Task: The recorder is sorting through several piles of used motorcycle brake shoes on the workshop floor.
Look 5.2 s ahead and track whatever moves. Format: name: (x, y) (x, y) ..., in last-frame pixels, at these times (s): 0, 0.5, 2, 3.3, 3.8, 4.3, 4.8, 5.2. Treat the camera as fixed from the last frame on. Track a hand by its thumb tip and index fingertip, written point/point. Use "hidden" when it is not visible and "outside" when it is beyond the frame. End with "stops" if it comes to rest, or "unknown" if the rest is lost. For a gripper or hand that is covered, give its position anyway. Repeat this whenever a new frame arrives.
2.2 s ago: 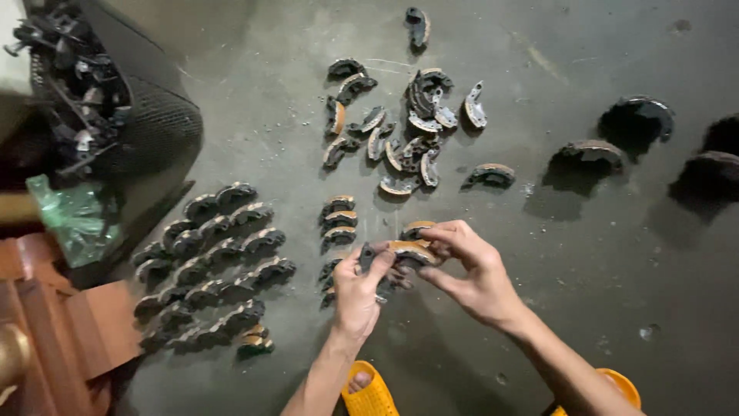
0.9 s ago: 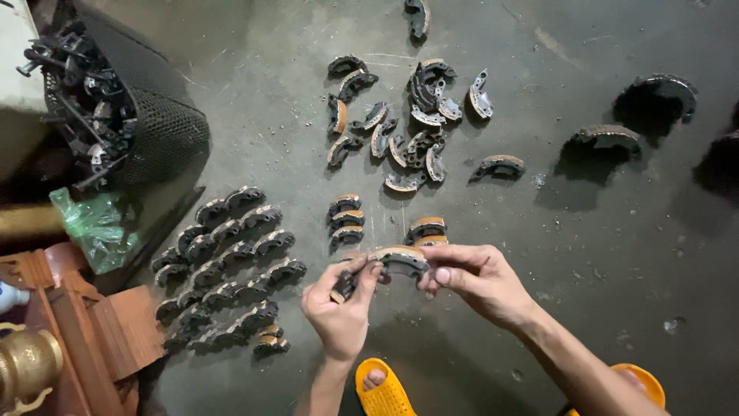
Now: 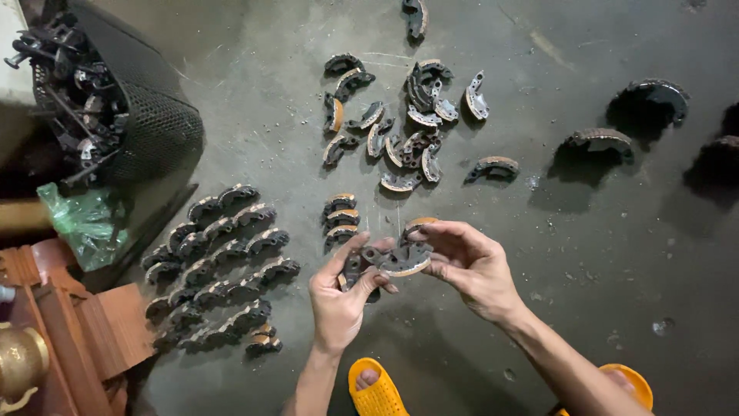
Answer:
brake shoe with orange lining: (402, 261) (400, 239) (431, 234) (505, 150) stops
silver brake shoe: (424, 117) (424, 117) (424, 117) (424, 117) (424, 117) (433, 107) (442, 97) (423, 102)
black brake shoe: (420, 90) (420, 90) (420, 90) (432, 95) (464, 67) (470, 74) stops
silver brake shoe with holes: (475, 97) (475, 97) (475, 97) (475, 97) (475, 97) (477, 93) (500, 71) (500, 71)
left hand: (380, 274)/(367, 233) (395, 245)/(387, 220) (414, 231)/(412, 232) (423, 199)/(413, 150) (421, 197)/(410, 152) (417, 196)/(409, 153) (416, 192)/(408, 150) (409, 178)/(409, 151)
right hand: (430, 270)/(430, 227) (423, 242)/(418, 227) (444, 246)/(448, 218) (436, 117)/(445, 98) (484, 63)/(477, 46) (449, 137)/(449, 124) (462, 131)/(444, 112) (445, 129)/(429, 101)

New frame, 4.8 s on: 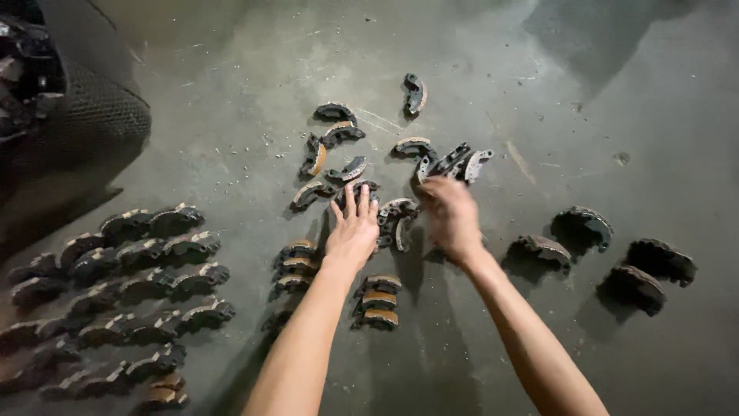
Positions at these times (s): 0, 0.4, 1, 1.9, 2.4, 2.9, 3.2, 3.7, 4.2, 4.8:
dark brake shoe with tan lining: (341, 133) (341, 133) (341, 133) (328, 143) (397, 175) (431, 251) (405, 281) (420, 286) (426, 297) (469, 204)
silver brake shoe: (424, 170) (404, 167) hidden hidden hidden (424, 179) stops
grey brake shoe: (349, 170) (349, 170) (360, 162) (370, 163) (376, 164) stops
left hand: (370, 244)/(371, 202) (367, 230)/(372, 203) (368, 225)/(367, 204) (367, 234)/(366, 205) (363, 238)/(365, 206) (393, 239)/(387, 241) (394, 294)/(384, 302) (387, 278)/(381, 282) (379, 268)/(371, 265) (367, 275)/(359, 268)
right hand: (430, 203)/(422, 183) (415, 196)/(408, 167) (387, 175)/(386, 170) (344, 142)/(331, 128) (380, 191)/(390, 161) (432, 268)/(441, 235) (398, 297)/(411, 266) (417, 304)/(431, 287) (423, 315)/(436, 301) (482, 207)/(485, 201)

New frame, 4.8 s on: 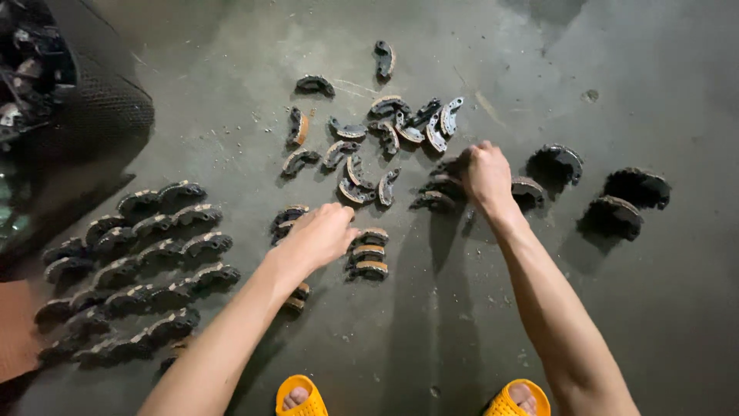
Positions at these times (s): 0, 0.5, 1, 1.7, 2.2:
dark brake shoe with tan lining: (454, 165) (444, 175) (449, 171) (435, 213) (441, 199)
left hand: (351, 232)/(344, 228) (319, 199)/(315, 195) (388, 260)/(393, 247) (411, 245)/(410, 237) (403, 233)/(400, 234)
right hand: (465, 165)/(468, 158) (447, 208)/(452, 162) (456, 202)/(457, 159) (430, 236)/(444, 219) (450, 206)/(459, 199)

